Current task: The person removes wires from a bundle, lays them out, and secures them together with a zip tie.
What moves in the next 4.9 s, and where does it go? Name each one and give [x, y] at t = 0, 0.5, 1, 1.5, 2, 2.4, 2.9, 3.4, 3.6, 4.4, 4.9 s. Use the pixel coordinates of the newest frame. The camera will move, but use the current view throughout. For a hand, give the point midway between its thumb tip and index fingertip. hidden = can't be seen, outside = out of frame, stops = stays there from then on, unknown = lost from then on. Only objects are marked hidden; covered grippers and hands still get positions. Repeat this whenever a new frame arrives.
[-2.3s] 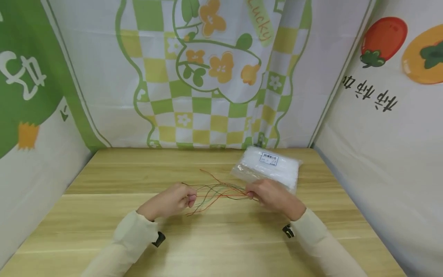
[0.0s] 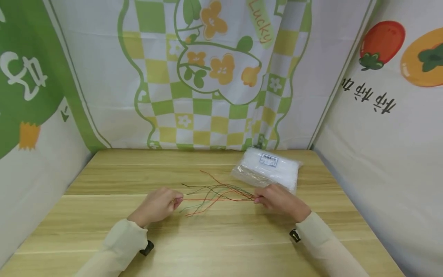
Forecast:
left hand: [169, 201] [174, 201] [173, 200] [177, 201] [190, 200] [204, 202] [215, 200] stops
right hand: [250, 200] [247, 198] [247, 197] [248, 191] [236, 194] [219, 198] [215, 199] [217, 200] [217, 200] [227, 195] [224, 197]

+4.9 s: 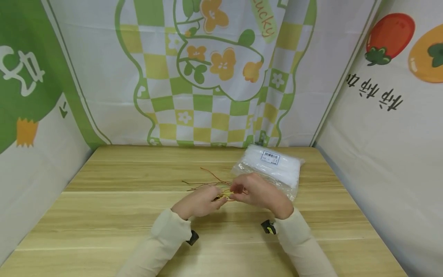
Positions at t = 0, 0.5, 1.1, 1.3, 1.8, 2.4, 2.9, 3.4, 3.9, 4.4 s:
left hand: [217, 202] [214, 203] [196, 199] [193, 198] [186, 200] [184, 199] [204, 197] [198, 195] [189, 195] [177, 196]
right hand: [224, 195] [234, 188] [250, 191] [248, 193] [250, 193] [261, 194] [255, 190] [257, 187] [252, 193] [255, 193]

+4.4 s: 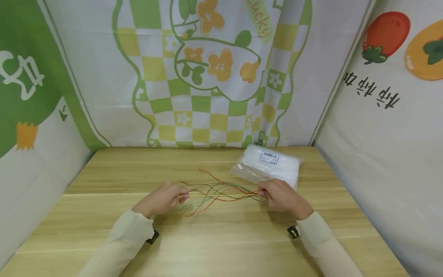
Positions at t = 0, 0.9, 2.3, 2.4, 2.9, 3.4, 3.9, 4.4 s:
left hand: [177, 196] [173, 202] [207, 204] [210, 205] [215, 205] [206, 203] [200, 202] [191, 203]
right hand: [254, 193] [253, 196] [221, 198] [217, 199] [219, 197] [230, 191] [229, 191] [238, 191]

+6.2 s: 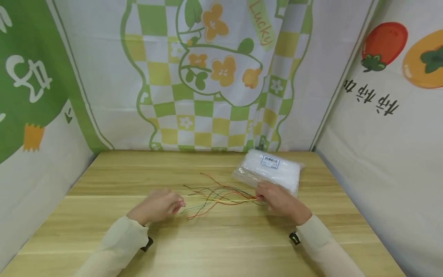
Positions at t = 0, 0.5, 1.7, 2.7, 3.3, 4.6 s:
left hand: [174, 206] [179, 198] [212, 197] stops
right hand: [256, 196] [253, 195] [252, 195] [252, 182] [252, 175] [249, 174]

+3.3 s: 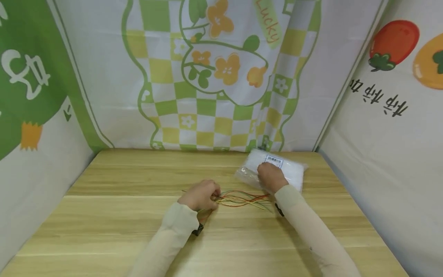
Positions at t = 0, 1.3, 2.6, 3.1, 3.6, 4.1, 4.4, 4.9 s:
white zip tie: hidden hidden [248, 188] [251, 221] [251, 236] [245, 233] [241, 224] [241, 221]
right hand: [255, 175] [252, 175] [232, 177] [232, 198] [233, 215] [231, 209] [228, 203] [235, 212]

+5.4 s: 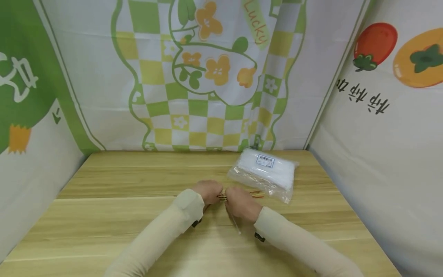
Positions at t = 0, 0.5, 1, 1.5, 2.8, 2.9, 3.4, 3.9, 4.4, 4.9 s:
white zip tie: [230, 211] [229, 209] [229, 208] [228, 208] [227, 208] [227, 208] [216, 207] [216, 201] [216, 197] [219, 195]
left hand: [211, 198] [210, 194] [208, 183] [212, 182] [216, 180] stops
right hand: [224, 203] [234, 224] [235, 234] [234, 233] [233, 231] [232, 229] [226, 214] [221, 194] [219, 185] [218, 179]

